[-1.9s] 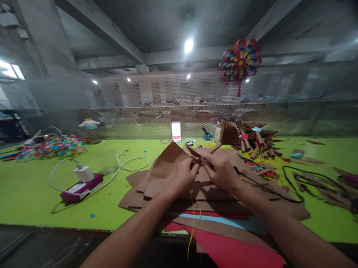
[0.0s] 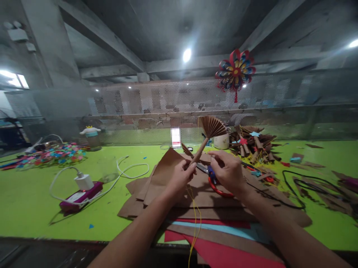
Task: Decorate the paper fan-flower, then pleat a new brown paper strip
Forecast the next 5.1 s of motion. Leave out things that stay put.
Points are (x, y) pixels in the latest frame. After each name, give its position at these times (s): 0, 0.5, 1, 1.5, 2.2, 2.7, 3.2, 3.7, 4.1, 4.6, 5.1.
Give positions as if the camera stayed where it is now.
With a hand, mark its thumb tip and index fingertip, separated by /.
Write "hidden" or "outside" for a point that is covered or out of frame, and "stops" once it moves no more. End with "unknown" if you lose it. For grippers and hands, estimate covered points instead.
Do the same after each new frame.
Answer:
brown paper fan-flower with yellow string: (201, 148) (189, 142) (181, 142) (180, 145) (150, 143) (129, 162) (129, 165) (135, 169) (140, 173) stops
left hand: (198, 164)/(196, 167) (190, 158)/(190, 161) (188, 157)/(185, 159) (188, 156)/(187, 159) (151, 151)/(153, 152) (121, 177)/(123, 178) (128, 172)/(126, 179) unknown
right hand: (214, 159)/(207, 155) (218, 151)/(216, 148) (192, 173)/(188, 171) (189, 181)/(187, 191) outside outside (219, 243)/(212, 245) (225, 227)/(219, 232) (226, 224)/(222, 231) (214, 178)/(200, 174) (201, 175)/(193, 163)

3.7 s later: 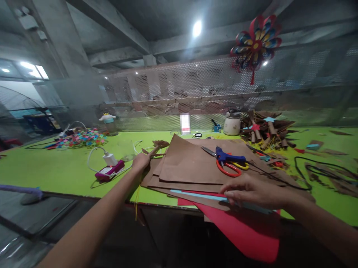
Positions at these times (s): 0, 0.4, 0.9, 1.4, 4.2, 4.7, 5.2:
small brown paper piece: hidden hidden hidden hidden hidden (263, 175) (234, 181)
right hand: (227, 196)/(222, 200) (228, 193)/(224, 199) (220, 159)/(207, 155) (208, 156)/(201, 146) (244, 165)/(239, 163) (266, 179)/(254, 178) (253, 193)/(243, 182)

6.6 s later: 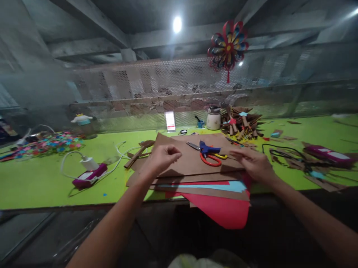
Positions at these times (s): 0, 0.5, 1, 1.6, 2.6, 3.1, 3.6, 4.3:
stack of large brown paper sheets: (187, 159) (186, 159) (183, 157) (186, 153) (188, 150) stops
large red paper sheet: (204, 183) (204, 183) (204, 183) (204, 183) (204, 183) (200, 175) (204, 162) (201, 159)
left hand: (182, 156)/(180, 158) (142, 189)/(156, 174) (146, 167)/(153, 164) (149, 170)/(149, 164) (180, 178)/(171, 173) (182, 178)/(177, 170) (181, 162)/(183, 152) (176, 157)/(180, 153)
right hand: (236, 156)/(229, 151) (211, 170)/(204, 165) (176, 171)/(173, 171) (177, 157)/(174, 161) (180, 148)/(177, 144) (180, 150)/(178, 154) (184, 146)/(177, 139) (184, 175)/(186, 177)

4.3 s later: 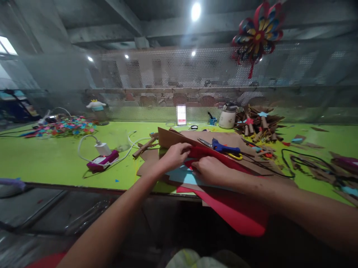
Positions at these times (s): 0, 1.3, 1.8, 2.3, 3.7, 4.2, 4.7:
small red paper square: (190, 163) (200, 136) (201, 139) (202, 139) (205, 135) (209, 134) (210, 134)
stack of large brown paper sheets: (200, 144) (201, 157) stops
large red paper sheet: (215, 157) (207, 182) stops
right hand: (196, 171)/(198, 173) (212, 139)/(207, 129) (214, 133)/(212, 136) (211, 141)/(206, 141) (212, 134)/(213, 140) (214, 132)/(217, 138) (210, 137)/(211, 142)

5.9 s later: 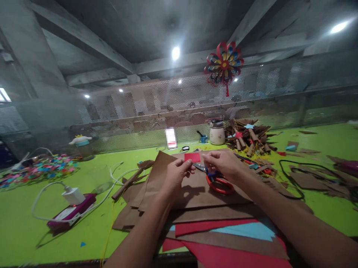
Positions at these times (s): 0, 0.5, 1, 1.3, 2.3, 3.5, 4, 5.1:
small red paper square: (192, 158) (194, 167) (197, 167) (198, 166) (198, 163) stops
left hand: (193, 160)/(192, 165) (197, 171)/(198, 170) (201, 171)/(200, 173) (203, 169)/(204, 172) (203, 168)/(202, 169) (203, 167)/(204, 172) (203, 166)/(203, 173) (197, 169)/(199, 171)
right hand: (202, 157)/(206, 164) (209, 174)/(199, 171) (204, 170)/(201, 171) (201, 165)/(202, 169) (200, 162)/(202, 165) (199, 162)/(202, 164) (199, 162)/(201, 165) (209, 169)/(201, 162)

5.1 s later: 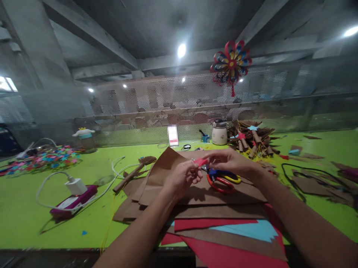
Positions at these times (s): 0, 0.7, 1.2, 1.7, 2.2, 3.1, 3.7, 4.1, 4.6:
left hand: (199, 166)/(200, 169) (209, 169)/(209, 177) (209, 167)/(210, 176) (209, 167)/(209, 176) (205, 169)/(205, 175) (204, 164)/(203, 171) (204, 166)/(203, 170) (202, 163)/(200, 166) (200, 163)/(198, 167)
right hand: (211, 167)/(203, 160) (207, 164)/(207, 165) (205, 164)/(207, 163) (203, 164)/(206, 164) (203, 162)/(203, 160) (200, 161)/(206, 165) (205, 166)/(204, 164) (204, 163)/(201, 162) (201, 166)/(198, 165)

